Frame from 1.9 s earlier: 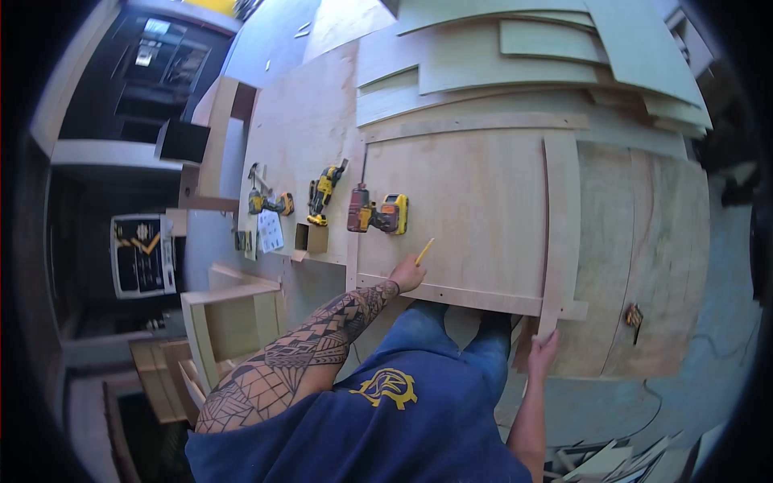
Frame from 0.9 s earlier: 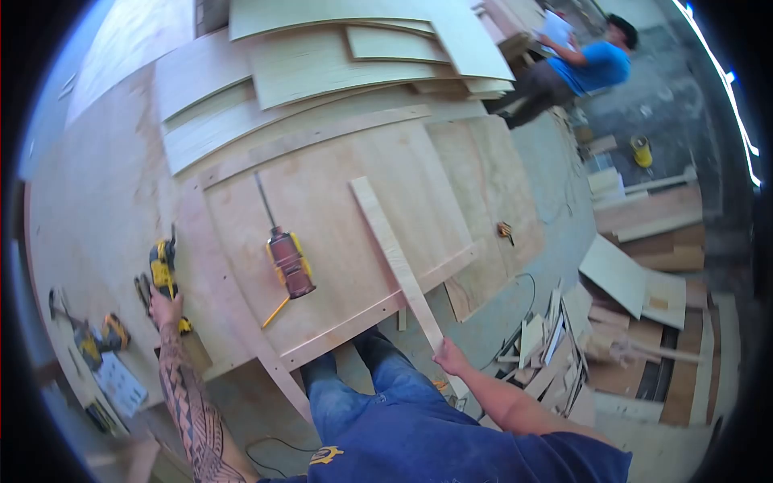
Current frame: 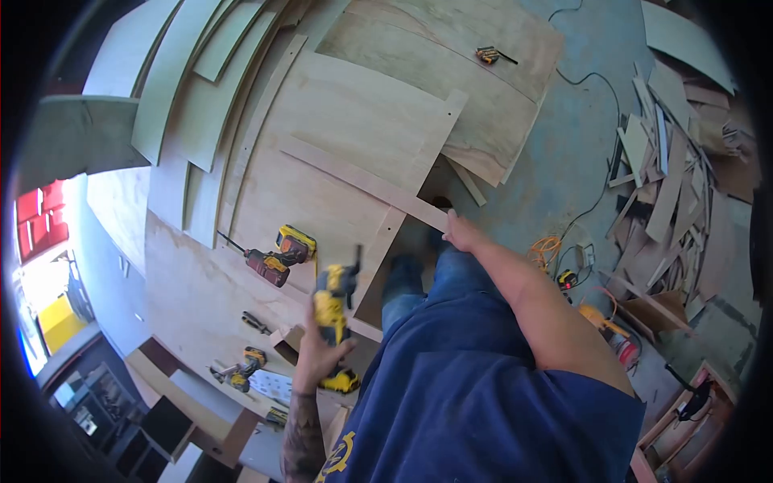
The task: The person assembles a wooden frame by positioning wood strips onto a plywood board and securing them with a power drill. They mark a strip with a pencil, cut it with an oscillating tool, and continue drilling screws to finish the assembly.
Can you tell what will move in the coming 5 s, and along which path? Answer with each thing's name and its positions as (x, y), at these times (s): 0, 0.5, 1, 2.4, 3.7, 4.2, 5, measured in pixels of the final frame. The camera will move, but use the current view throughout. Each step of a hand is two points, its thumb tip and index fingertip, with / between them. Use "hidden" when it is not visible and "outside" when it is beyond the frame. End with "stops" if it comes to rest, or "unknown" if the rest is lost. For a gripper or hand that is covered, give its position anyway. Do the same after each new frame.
long plywood strip: (372, 185) (389, 195) (389, 198) (380, 199) (377, 213) stops
yellow oscillating tool: (333, 314) (388, 260) (388, 261) (390, 247) (389, 248) (390, 248) (396, 249)
left hand: (355, 342)/(314, 298) (396, 279)/(375, 226) (398, 278)/(377, 227) (407, 261)/(382, 212) (410, 261)/(379, 218) (408, 262)/(380, 217) (413, 264)/(385, 221)
right hand: (442, 237)/(450, 217) (445, 233)/(452, 218) (448, 235)/(450, 217) (441, 239)/(446, 219) (437, 244)/(442, 228) (442, 247)/(448, 229) (447, 237)/(448, 234)

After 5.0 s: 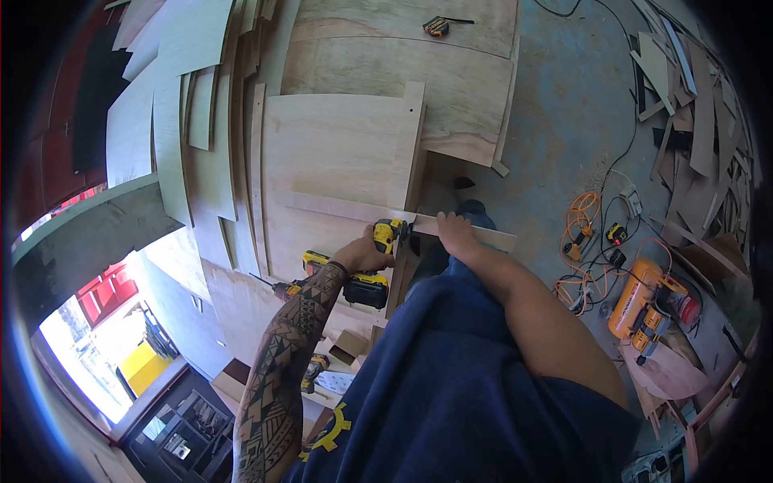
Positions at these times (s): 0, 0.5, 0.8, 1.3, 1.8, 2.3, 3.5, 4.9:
long plywood strip: (380, 215) (371, 206) (373, 209) (366, 213) (343, 208) (343, 208) (319, 209) (306, 105)
short plywood offcut: hidden hidden hidden hidden (471, 227) (516, 199) hidden hidden
yellow oscillating tool: (380, 251) (382, 239) (380, 249) (377, 258) (377, 263) (363, 319) (338, 323) (342, 322)
left hand: (391, 264)/(368, 228) (398, 253)/(376, 220) (393, 265)/(370, 227) (387, 271)/(361, 231) (388, 278)/(361, 238) (377, 334)/(343, 307) (348, 323)/(336, 335) (405, 334)/(387, 350)
right hand: (443, 225)/(445, 222) (444, 222)/(446, 217) (445, 224)/(446, 218) (440, 223)/(442, 220) (450, 227)/(452, 215) (504, 207)/(520, 181) (380, 234)/(370, 213) (375, 114)/(370, 97)

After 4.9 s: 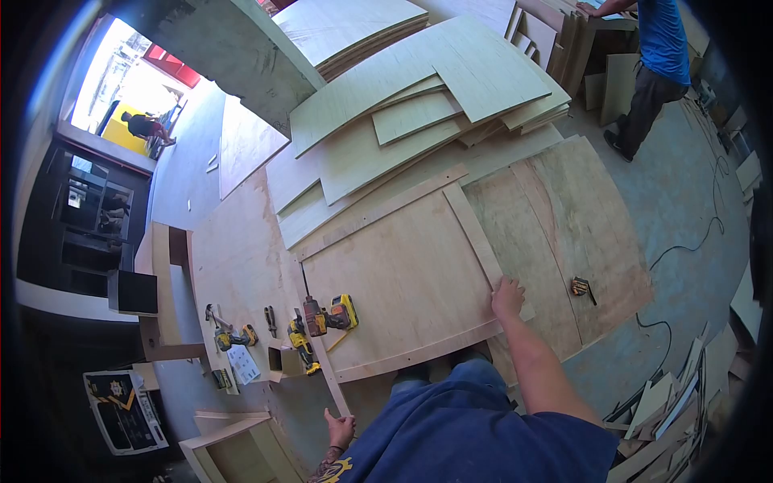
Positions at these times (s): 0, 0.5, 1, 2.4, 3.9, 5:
red drill with yellow battery: (326, 316) (326, 316) (326, 316) (326, 316) (326, 316) (340, 301)
handful of black screws: hidden hidden hidden hidden (257, 374) (439, 362)
left hand: (351, 417)/(325, 408) (348, 416)/(322, 407) (351, 415)/(323, 407) (278, 349)/(280, 348) (257, 370)/(258, 370) (348, 304)/(344, 306)
right hand: (495, 295)/(505, 282) (495, 292)/(504, 278) (494, 291)/(504, 274) (482, 406)/(505, 392) (311, 369)/(321, 362) (434, 351)/(426, 352)

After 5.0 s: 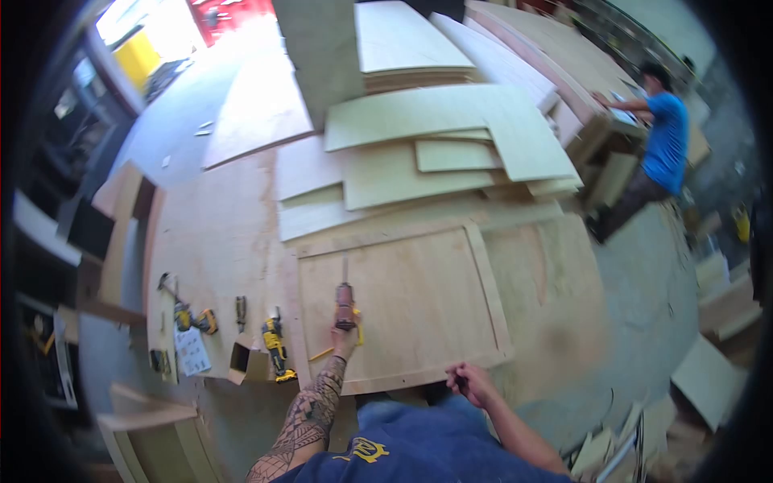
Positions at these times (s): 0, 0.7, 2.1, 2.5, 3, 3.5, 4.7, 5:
long plywood strip: (488, 284) (488, 284) (488, 284) (480, 268) (481, 263) (481, 265) (478, 261) (476, 260)
red drill with yellow battery: (347, 309) (431, 366) (418, 339) (408, 331) (414, 331) (427, 282) (468, 222) (476, 215)
handful of black screws: (460, 380) (495, 318) (474, 309) hidden hidden hidden hidden hidden
left hand: (356, 315)/(349, 316) (449, 374)/(442, 359) (427, 338)/(425, 331) (416, 329)/(414, 323) (423, 330)/(421, 325) (438, 280)/(434, 278) (481, 228)/(471, 229) (488, 223)/(479, 222)
right hand: (457, 370)/(447, 370) (500, 308)/(495, 308) (472, 296)/(465, 299) (478, 267)/(490, 264) stops

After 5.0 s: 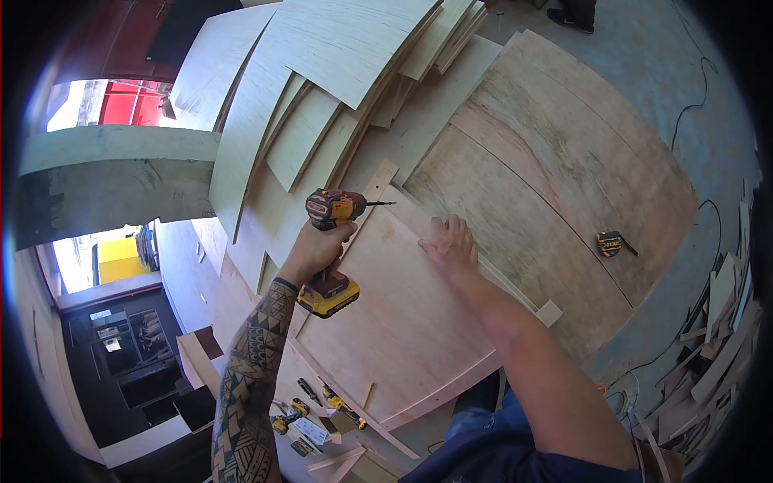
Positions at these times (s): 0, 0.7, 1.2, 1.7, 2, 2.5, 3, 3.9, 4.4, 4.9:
long plywood strip: (424, 226) (423, 227) (424, 226) (453, 248) stops
red drill with yellow battery: (330, 234) (339, 229) (345, 232) (374, 377) (410, 429) (433, 423) (450, 404) (483, 387) (481, 385) (486, 377)
handful of black screws: hidden hidden hidden (490, 260) (500, 368) (509, 357) (519, 345) hidden hidden hidden
left hand: (352, 228)/(343, 235) (360, 224)/(351, 237) (364, 225)/(358, 236) (390, 377)/(387, 367) (425, 433)/(420, 421) (452, 427)/(445, 414) (469, 409)/(463, 397) (503, 393)/(491, 380) (499, 391)/(487, 379) (501, 385)/(486, 374)
right hand: (425, 245)/(437, 224) (425, 244)/(437, 224) (424, 244)/(436, 223) (489, 260)/(492, 242) (503, 358)/(499, 353) (517, 344)/(510, 342) (525, 334)/(518, 332) (528, 311)/(528, 308) (526, 313)/(526, 308) (532, 314)/(531, 304)

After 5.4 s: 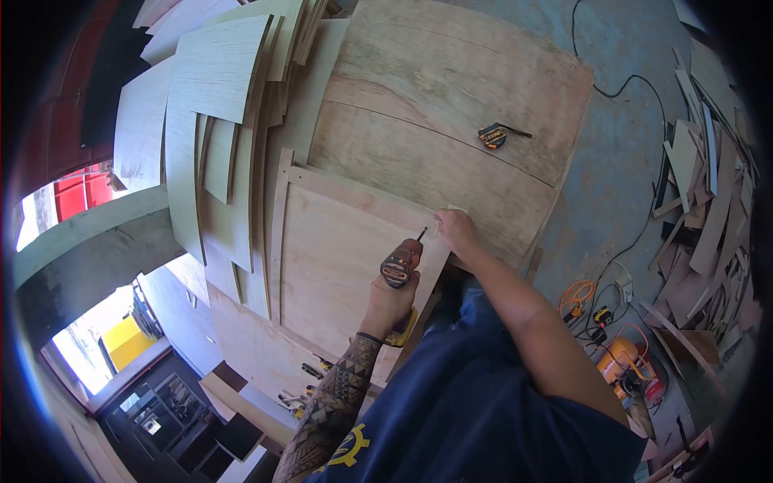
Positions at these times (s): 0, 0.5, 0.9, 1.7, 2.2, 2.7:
red drill with yellow battery: (400, 275) (368, 314) (349, 323) (332, 280) (318, 243) (321, 239)
handful of black screws: hidden (435, 220) (376, 233) (366, 219) hidden hidden
left hand: (417, 275)/(407, 272) (382, 308)/(378, 302) (361, 319)/(360, 311) (345, 272)/(343, 273) (328, 241)/(326, 247) (334, 233)/(336, 245)
right hand: (439, 222)/(439, 217) (431, 221)/(426, 214) (374, 226)/(372, 223) (360, 208)/(358, 212) (374, 209)/(379, 202) (396, 214)/(410, 200)

